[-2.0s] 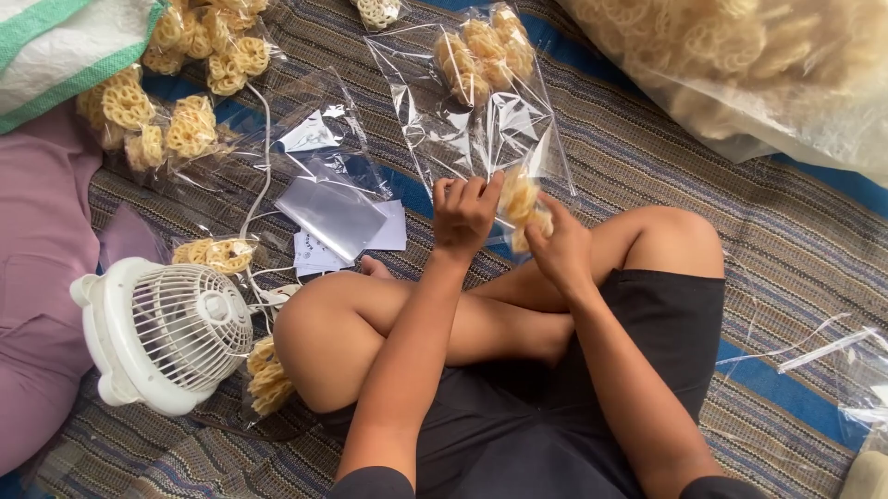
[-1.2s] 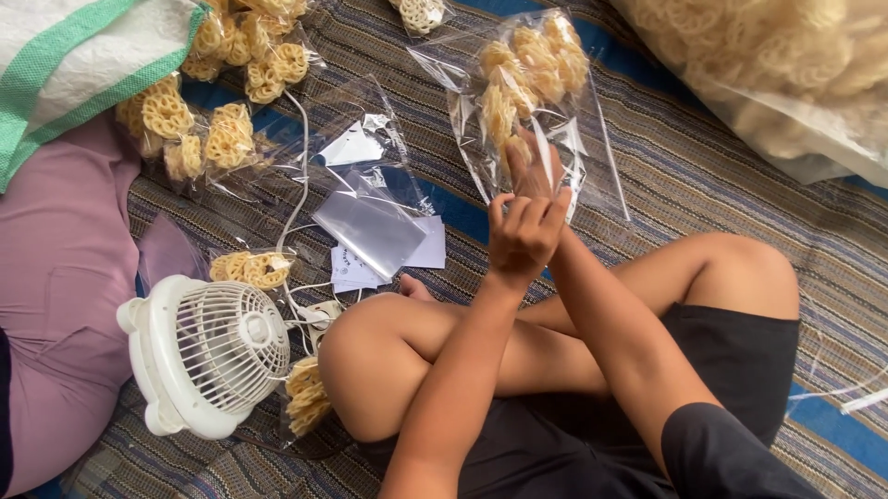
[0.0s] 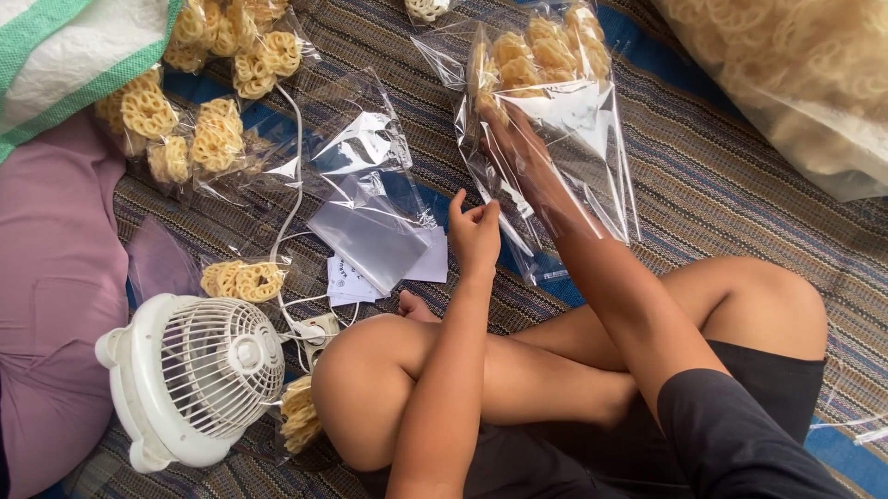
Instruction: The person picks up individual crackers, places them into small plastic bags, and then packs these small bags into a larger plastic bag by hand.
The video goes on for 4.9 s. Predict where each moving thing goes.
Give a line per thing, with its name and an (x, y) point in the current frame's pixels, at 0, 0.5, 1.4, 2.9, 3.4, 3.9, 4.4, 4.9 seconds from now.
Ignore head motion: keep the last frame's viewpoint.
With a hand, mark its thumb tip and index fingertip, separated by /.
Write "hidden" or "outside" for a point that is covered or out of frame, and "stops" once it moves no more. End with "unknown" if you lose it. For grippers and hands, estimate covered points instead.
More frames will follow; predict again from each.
large clear plastic bag: (547, 139) (542, 136) (513, 148) stops
small bag of wheel crackers: (484, 79) (486, 67) (452, 75) stops
small bag of wheel crackers: (218, 134) (218, 134) (176, 118) (557, 270) (539, 273) (535, 271) (568, 312) (540, 293)
left hand: (493, 202)/(463, 192) (491, 214)/(474, 205) (211, 135)/(206, 134) (465, 241)/(465, 212) (453, 229)/(454, 230) (455, 239)/(455, 240) (546, 282)/(536, 278) (468, 265)/(466, 258)
right hand: (482, 139)/(478, 106) (494, 122)/(486, 89) (519, 350)/(521, 324) (606, 243)/(599, 229) (576, 244)/(576, 238) (586, 239)/(580, 241) (542, 283)/(544, 270) (566, 266)/(565, 268)

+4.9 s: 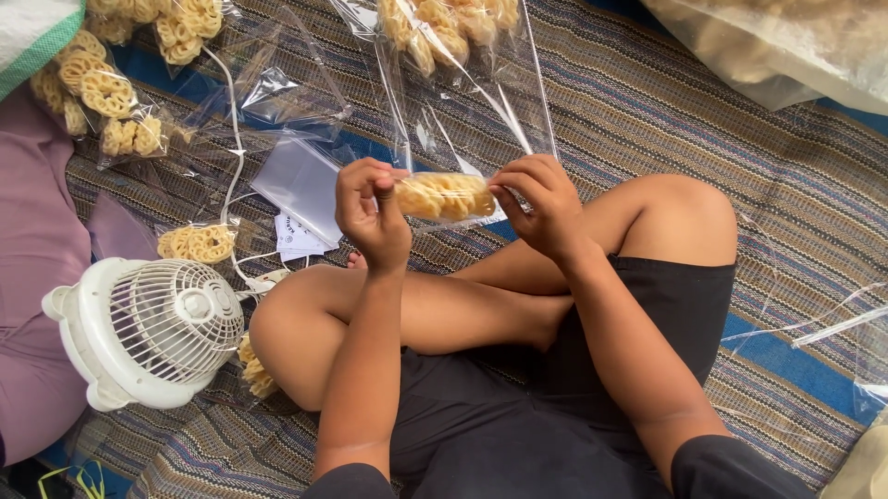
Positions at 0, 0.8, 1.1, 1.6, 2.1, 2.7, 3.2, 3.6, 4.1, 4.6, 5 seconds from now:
small bag of wheel crackers: (445, 195) (446, 181) (447, 178) (465, 175) (467, 182) (470, 181) (465, 185) (469, 182) (478, 207) (477, 207) (417, 179)
left hand: (383, 180)/(389, 178) (366, 153)/(376, 163) (356, 147)/(378, 142) (407, 165)/(408, 138) (400, 156)/(408, 158) (398, 154)/(405, 156) (392, 168)/(398, 169) (390, 165)/(394, 165) (475, 201)/(473, 200) (451, 196)/(456, 196) (325, 170)/(328, 172)
right hand: (493, 183)/(493, 185) (491, 194)/(483, 166) (483, 198)/(493, 172) (515, 183)/(529, 141) (525, 159)/(531, 144) (526, 156)/(531, 150) (541, 156)/(533, 159) (548, 156)/(539, 156) (486, 210)/(484, 193) (496, 197)/(496, 199) (547, 171)/(555, 186)

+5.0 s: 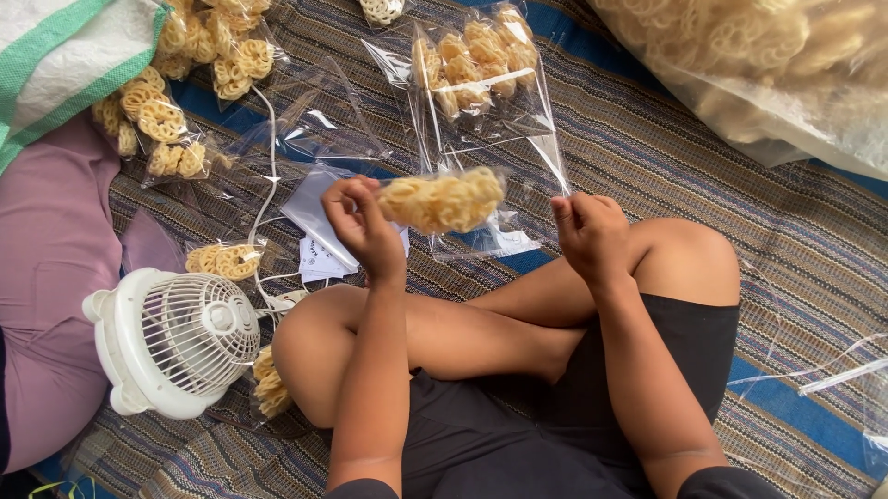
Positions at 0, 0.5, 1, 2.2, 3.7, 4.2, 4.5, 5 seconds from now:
small bag of wheel crackers: (440, 200) (486, 181) (544, 225) (592, 139) (480, 167) (458, 150) (460, 136) (447, 125)
left hand: (358, 187)/(360, 188) (407, 182)/(412, 184) (478, 182)/(479, 165) (491, 197)/(447, 156) (476, 181)/(484, 164) (482, 178)/(488, 159) (493, 174)/(483, 148) (444, 177)/(447, 179)
right hand: (558, 202)/(565, 217) (521, 231)/(540, 186) (572, 187)/(565, 182) (597, 180)/(611, 144) (490, 200)/(498, 174) (476, 192)/(480, 173) (483, 184)/(491, 167) (449, 154)/(473, 129)

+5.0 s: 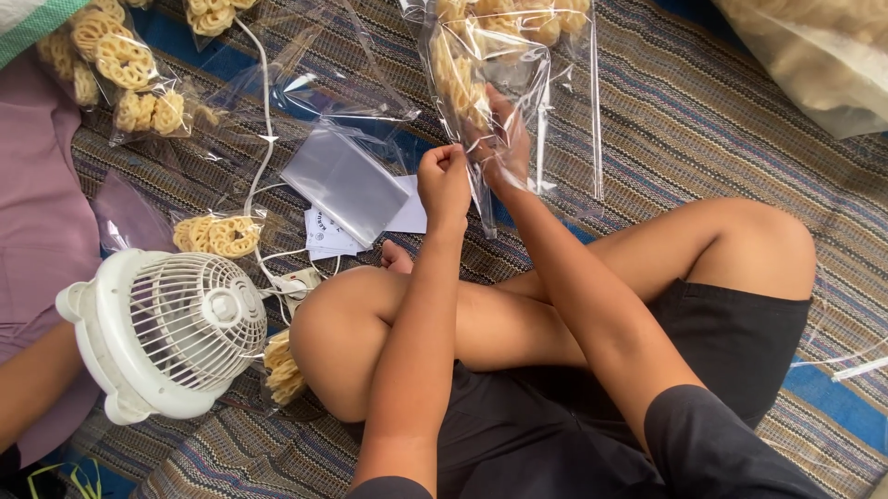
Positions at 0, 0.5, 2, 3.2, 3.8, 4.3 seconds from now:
large clear plastic bag: (516, 86) (516, 82) (512, 91) (487, 94) (497, 105) (531, 103)
small bag of wheel crackers: (461, 83) (456, 33) (451, 60) (451, 60) (451, 60) (495, 66)
left hand: (457, 148)/(459, 149) (483, 168)/(488, 173) (440, 145)/(445, 144) (420, 144)/(402, 116) (446, 160)/(430, 93) (436, 68)/(430, 74)
right hand: (462, 119)/(489, 88) (464, 74)/(472, 37) (501, 113)/(529, 96) (477, 84)/(488, 70) (498, 89)/(513, 74) (493, 104)/(505, 69)

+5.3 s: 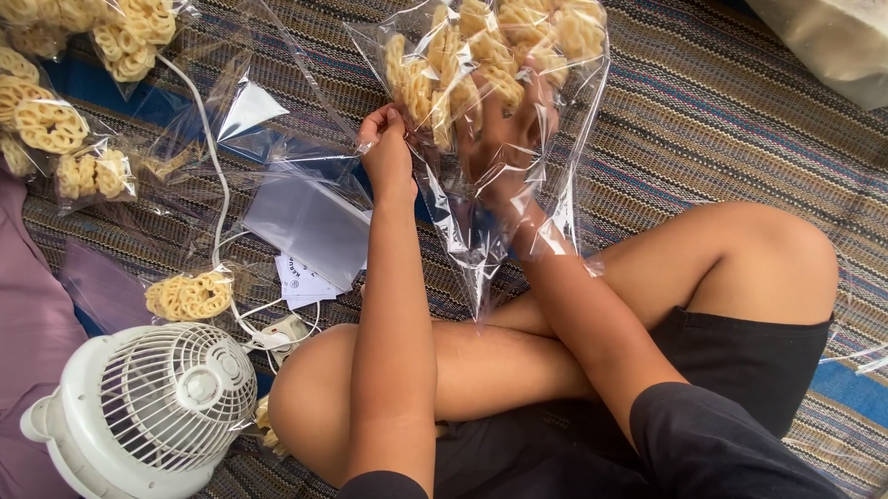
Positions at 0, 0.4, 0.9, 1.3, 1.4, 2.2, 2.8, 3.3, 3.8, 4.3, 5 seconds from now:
large clear plastic bag: (497, 125) (490, 131) (498, 136) (500, 135) (497, 136) (502, 128) (499, 122) (515, 124) (520, 114) (507, 118) (487, 153)
small bag of wheel crackers: (437, 100) (427, 103) (431, 97) (436, 88) (434, 88) (442, 81) (432, 74) (443, 78) (451, 63) (431, 94) (418, 171)
left hand: (393, 113)/(399, 106) (388, 117)/(396, 109) (398, 120)/(397, 105) (400, 124)/(403, 105) (401, 123)/(404, 105) (402, 124)/(401, 105) (403, 123)/(404, 111) (416, 101)/(422, 106) (405, 119)/(416, 120) (409, 132)/(415, 126) (111, 74)/(60, 64)
right hand: (457, 111)/(485, 92) (423, 162)/(426, 105) (432, 135)/(452, 101) (424, 116)/(445, 92) (421, 119)/(437, 96) (415, 116)/(433, 83) (418, 110)/(445, 81) (427, 103)/(447, 80) (444, 94)/(477, 65) (443, 106)/(471, 68) (448, 152)/(469, 80)

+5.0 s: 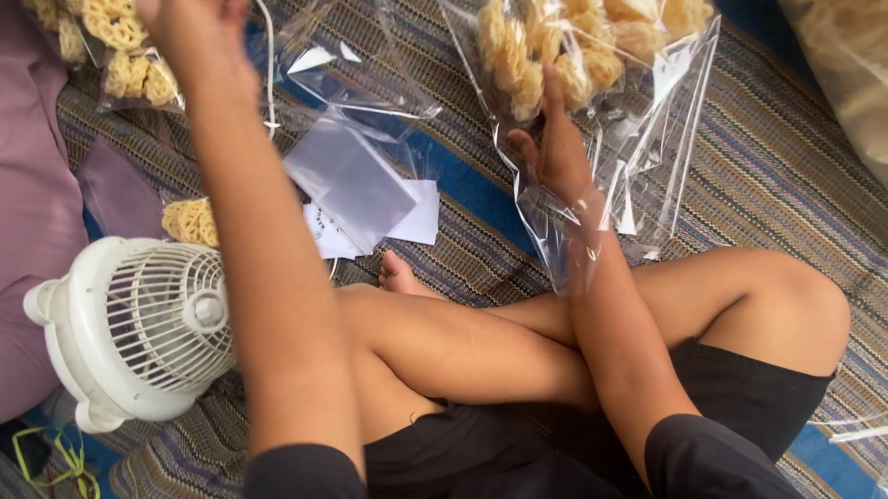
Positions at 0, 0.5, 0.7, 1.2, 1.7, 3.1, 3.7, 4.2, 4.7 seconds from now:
large clear plastic bag: (594, 118) (615, 142) (595, 158) stops
small bag of wheel crackers: (140, 78) (149, 84) (97, 7) (544, 209) (554, 253) (531, 214) (537, 213) (531, 216) (552, 251)
left hand: outside (153, 112)/(122, 98) (86, 35)/(85, 24) (446, 215)/(460, 234) (485, 222)/(479, 186) (509, 222)/(495, 162) (451, 162)/(461, 155) (454, 167)/(467, 164) (521, 245)/(523, 227)
right hand: (506, 137)/(550, 70) (578, 178)/(590, 138) (607, 228)/(600, 180) (688, 173)/(698, 222) (562, 260)/(585, 172) (553, 234)/(563, 173) (610, 191)/(607, 166) (601, 182)/(598, 182) (548, 236)/(560, 199)

